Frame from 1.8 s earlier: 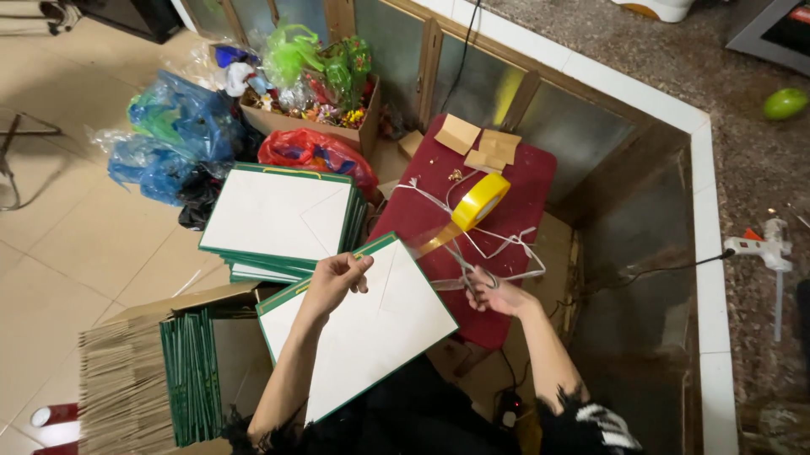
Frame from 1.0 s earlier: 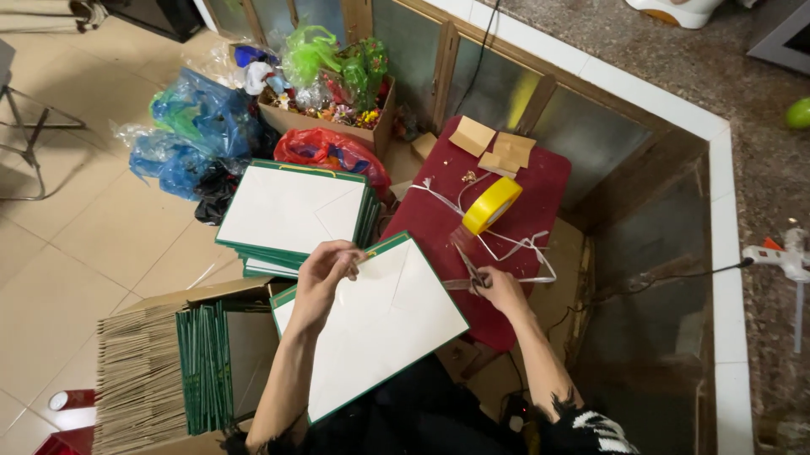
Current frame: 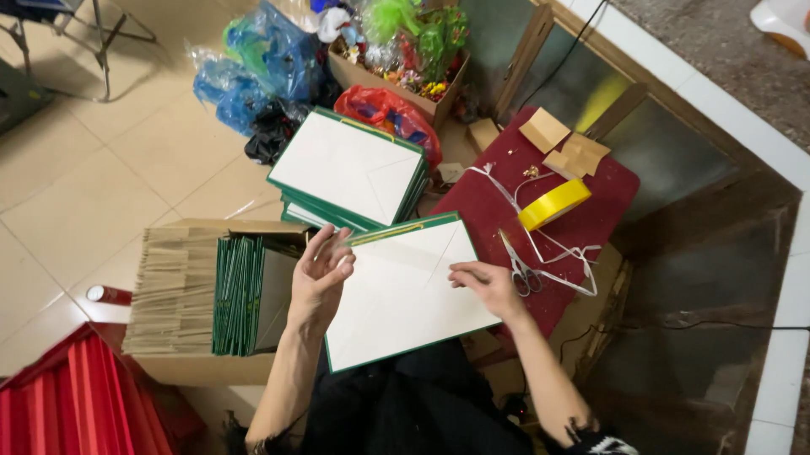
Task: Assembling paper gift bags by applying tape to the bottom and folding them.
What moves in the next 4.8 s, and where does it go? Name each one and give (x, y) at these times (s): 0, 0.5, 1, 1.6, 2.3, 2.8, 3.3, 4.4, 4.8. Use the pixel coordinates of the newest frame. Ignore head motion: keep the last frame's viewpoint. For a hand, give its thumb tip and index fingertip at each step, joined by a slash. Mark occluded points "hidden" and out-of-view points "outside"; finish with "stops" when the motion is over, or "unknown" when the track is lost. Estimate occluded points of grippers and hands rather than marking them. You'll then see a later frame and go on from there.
white and green paper bag: (405, 291) (405, 291) (405, 291) (405, 291) (405, 291) (400, 286) (399, 286) (247, 207) (259, 283)
clear tape strip: (399, 259) (402, 275) (404, 283) (401, 288) (400, 291) (398, 291) (405, 291) hidden hidden
left hand: (354, 270)/(332, 226) (306, 267)/(327, 262) (346, 286)/(337, 282) (344, 300)/(334, 302) (346, 303)/(335, 303) (376, 310)/(382, 292) (371, 322)/(372, 294) (205, 258)/(197, 255) (227, 313)/(214, 307)
right hand: (455, 276)/(451, 269) (468, 279)/(460, 268) (477, 270)/(473, 271) (461, 279)/(467, 257) (456, 281)/(466, 259) (418, 298)/(418, 277) (437, 299)/(444, 277) (414, 279)/(420, 256) (411, 279)/(410, 260)

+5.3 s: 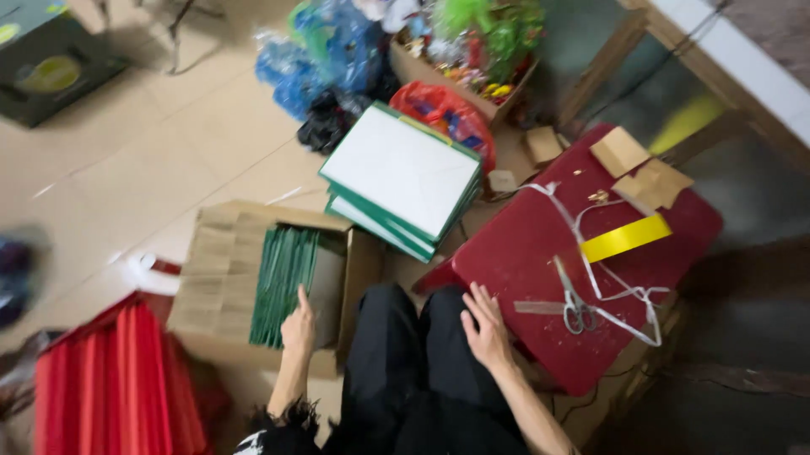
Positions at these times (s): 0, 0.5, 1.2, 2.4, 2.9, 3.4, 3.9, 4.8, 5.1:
metal scissors: (572, 301) (572, 301) (572, 301) (582, 284) (577, 290) (595, 303) (617, 329) (641, 270) (651, 268)
yellow tape roll: (625, 238) (625, 238) (625, 238) (625, 238) (625, 238) (625, 238) (640, 234) (633, 238) (687, 231)
white and green paper bag: (401, 171) (401, 171) (395, 172) (448, 322) (453, 323) (449, 313) stops
left hand: (312, 314)/(300, 287) (363, 240)/(361, 226) (437, 226)/(432, 211) (508, 359)/(509, 333) (530, 348)/(532, 324) (558, 265)/(594, 235) (598, 264)/(599, 263) (589, 274)/(608, 267) (574, 316)/(589, 314)
right hand: (463, 314)/(462, 294) (478, 262)/(476, 255) (478, 246)/(477, 244) (588, 295)/(596, 284) (581, 313)/(590, 292) (602, 327)/(603, 303) (631, 361)/(630, 332) (649, 281)/(653, 262) (656, 279)/(660, 265)

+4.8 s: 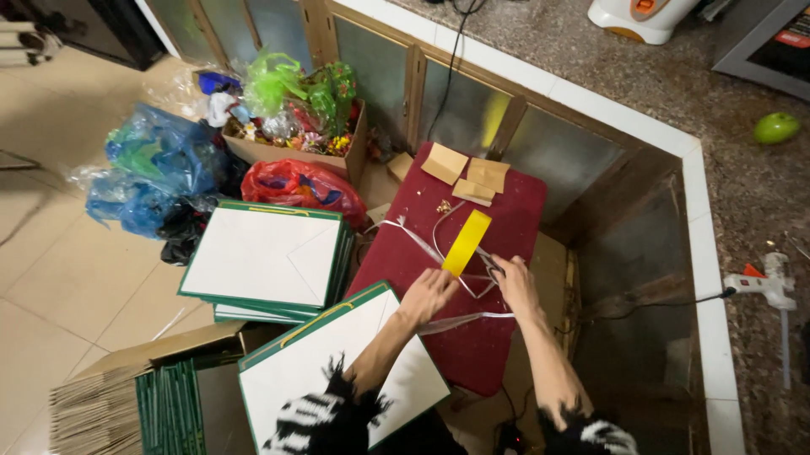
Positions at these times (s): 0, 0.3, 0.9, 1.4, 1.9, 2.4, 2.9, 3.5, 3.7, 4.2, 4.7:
metal scissors: (490, 264) (500, 259) (503, 299) (464, 328) (472, 326) (466, 321) (461, 322) (458, 316) stops
yellow tape roll: (467, 243) (490, 225) (478, 243) stops
clear tape strip: hidden hidden hidden hidden hidden (407, 329) (339, 376) (329, 383) (326, 385) (320, 389) (337, 393)
left hand: (442, 290)/(453, 279) (414, 347)/(422, 341) (370, 368)/(375, 357) (373, 375)/(374, 369) (366, 377)/(368, 370) (365, 378)/(366, 371) (313, 375)/(309, 384) (328, 374)/(321, 372) (306, 381)/(295, 382) (281, 394)/(263, 397) (287, 418)/(273, 409)
right hand: (496, 272)/(494, 254) (504, 267)/(503, 254) (503, 310)/(500, 299) (479, 325)/(457, 341) (491, 328)/(462, 338) (470, 324)/(457, 325) (461, 341)/(462, 316) (356, 414)/(360, 345) (349, 386)/(341, 365) (357, 388)/(355, 372) (391, 369)/(389, 363)

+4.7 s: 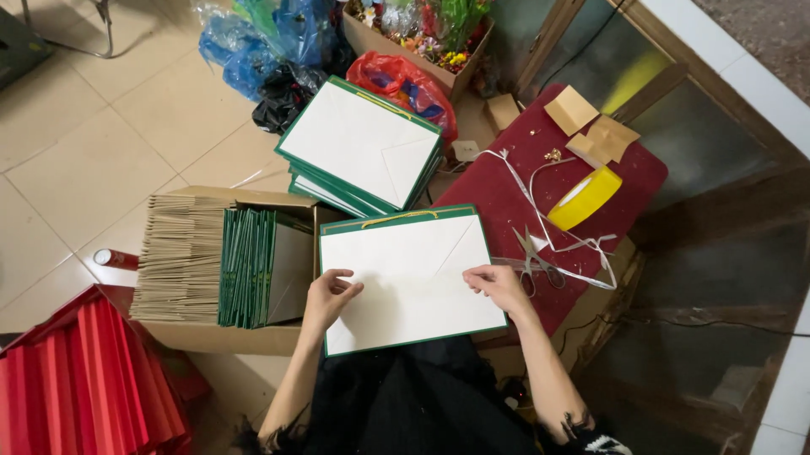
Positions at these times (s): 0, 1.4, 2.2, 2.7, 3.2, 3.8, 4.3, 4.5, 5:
white and green paper bag: (410, 279) (398, 272) (404, 267) (329, 229) (287, 267) (293, 271) stops
white and green paper bag: (359, 143) (359, 143) (359, 143) (359, 143) (359, 143) (359, 143) (361, 138) (362, 135) (418, 222)
clear tape strip: (413, 283) (415, 278) (398, 275) (333, 236) hidden hidden hidden hidden hidden
left hand: (366, 287)/(352, 276) (355, 290)/(340, 264) (358, 287)/(352, 259) (284, 244)/(241, 241) (265, 302)/(255, 271) (328, 230)/(327, 215) (409, 203)/(389, 178) (404, 184)/(399, 186) (492, 331)/(482, 304)
right hand: (468, 280)/(466, 275) (366, 316)/(362, 289) (438, 291)/(438, 264) (440, 276)/(445, 250) (456, 268)/(467, 241) (456, 272)/(472, 242) (450, 270)/(469, 243) (451, 269)/(468, 244) (467, 242)/(468, 235)

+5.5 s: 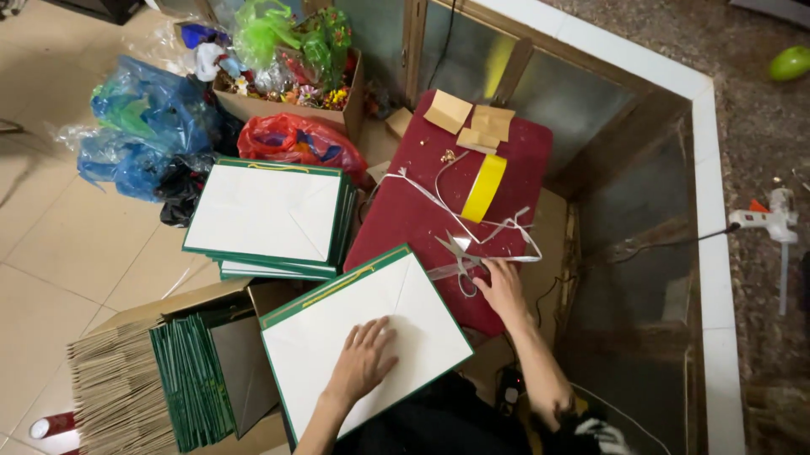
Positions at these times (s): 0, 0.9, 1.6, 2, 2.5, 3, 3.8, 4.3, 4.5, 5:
metal scissors: (463, 262) (472, 253) (474, 278) (538, 221) (491, 222) (513, 213) (490, 283) (473, 260) (472, 266) (458, 279)
yellow tape roll: (483, 187) (483, 187) (483, 187) (485, 189) (473, 195) (500, 177) (482, 202) stops
left hand: (398, 362)/(398, 335) (432, 307)/(429, 281) (465, 224)/(468, 236) (460, 239)/(448, 229) (413, 246)/(402, 240) (375, 291)/(360, 281) (370, 297)/(359, 283) (375, 304)/(367, 293) (353, 297)/(357, 287) (308, 288)/(347, 290)
right hand: (459, 288)/(459, 267) (488, 275)/(478, 250) (486, 291)/(471, 268) (528, 236)/(543, 224) (492, 231)/(490, 216) (513, 222)/(515, 206) (494, 284)/(484, 290) (466, 259)/(470, 268) (466, 281)/(474, 267) (406, 310)/(402, 271)

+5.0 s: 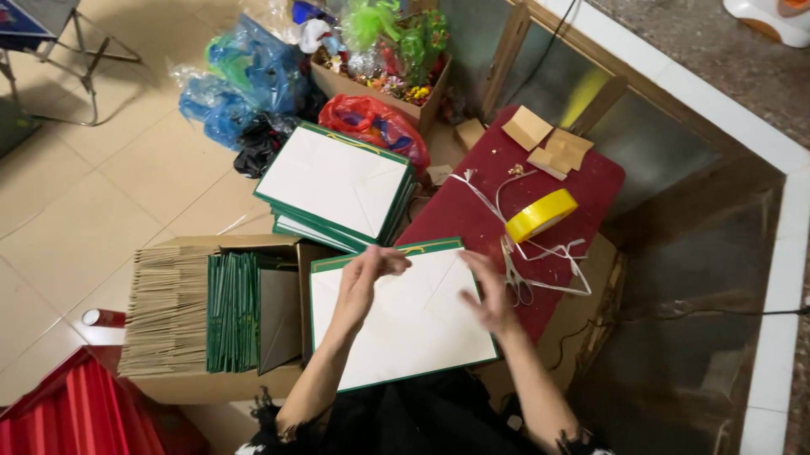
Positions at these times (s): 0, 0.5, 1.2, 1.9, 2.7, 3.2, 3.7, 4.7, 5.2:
white and green paper bag: (400, 313) (400, 313) (400, 313) (400, 313) (397, 313) (389, 298) (378, 300) (260, 291) (273, 313)
clear tape strip: hidden hidden (380, 299) (396, 318) (392, 322) (379, 309) hidden hidden hidden
left hand: (374, 243)/(406, 255) (351, 253)/(365, 260) (310, 295)/(330, 296) (344, 326)/(325, 319) (365, 341)/(369, 311) (367, 301)/(361, 275) (375, 299)/(360, 273) (239, 321)/(233, 293) (250, 323)/(237, 297)
right hand: (452, 291)/(454, 254) (387, 306)/(386, 276) (439, 306)/(426, 296) (447, 308)/(450, 294) (417, 335)/(410, 310) (388, 295)/(384, 272) (394, 286)/(389, 267) (399, 264)/(401, 241) (405, 260)/(407, 238)

